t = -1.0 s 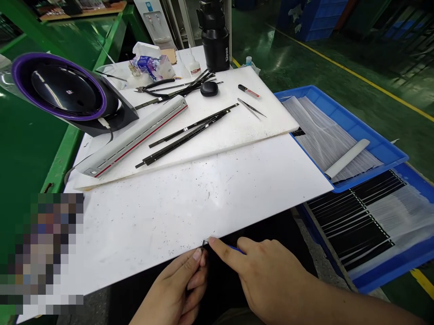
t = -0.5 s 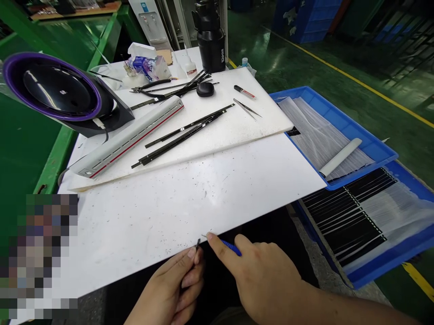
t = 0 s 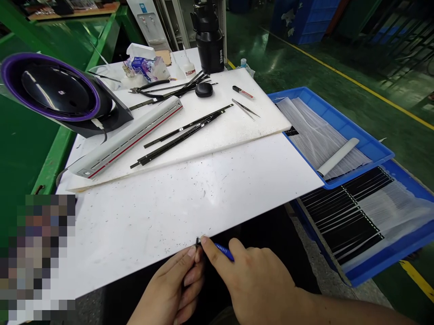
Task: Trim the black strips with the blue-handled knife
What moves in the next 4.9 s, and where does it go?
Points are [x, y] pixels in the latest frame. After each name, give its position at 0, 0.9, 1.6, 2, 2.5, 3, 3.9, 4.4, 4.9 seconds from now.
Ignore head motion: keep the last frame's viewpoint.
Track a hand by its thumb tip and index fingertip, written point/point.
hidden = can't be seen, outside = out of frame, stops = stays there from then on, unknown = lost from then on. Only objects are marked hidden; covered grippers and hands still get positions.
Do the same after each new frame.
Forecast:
blue-handled utility knife: [225, 252] hidden hidden hidden hidden [226, 189] [239, 193] stops
black plastic strip: [197, 245] [195, 261] [203, 246] [203, 245] [201, 251] [201, 275] [201, 269] [233, 243] [247, 188]
grey model train car with red stripe: [128, 137] [128, 137] [128, 137] [128, 137] [128, 137] [128, 137] [128, 137] [128, 137] [95, 147]
left hand: [199, 245]/[201, 265] [196, 259]/[204, 269] [204, 245]/[212, 251] [204, 245]/[212, 251] [202, 248]/[211, 252] [205, 257]/[220, 255] [207, 247]/[218, 254] [116, 179]/[113, 162] outside
right hand: [234, 274]/[204, 240] [245, 257]/[216, 226] [243, 257]/[213, 235] [243, 253]/[213, 234] [245, 251]/[216, 228] [237, 201]/[213, 188] [226, 237]/[213, 237] [272, 201]/[264, 197] [340, 129]/[338, 130]

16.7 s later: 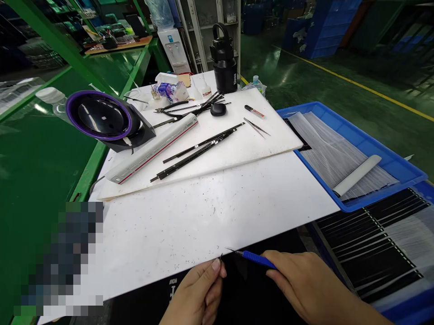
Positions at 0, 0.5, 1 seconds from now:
right hand: [272, 272]/[266, 277] [267, 268]/[265, 274] [268, 271]/[260, 270]

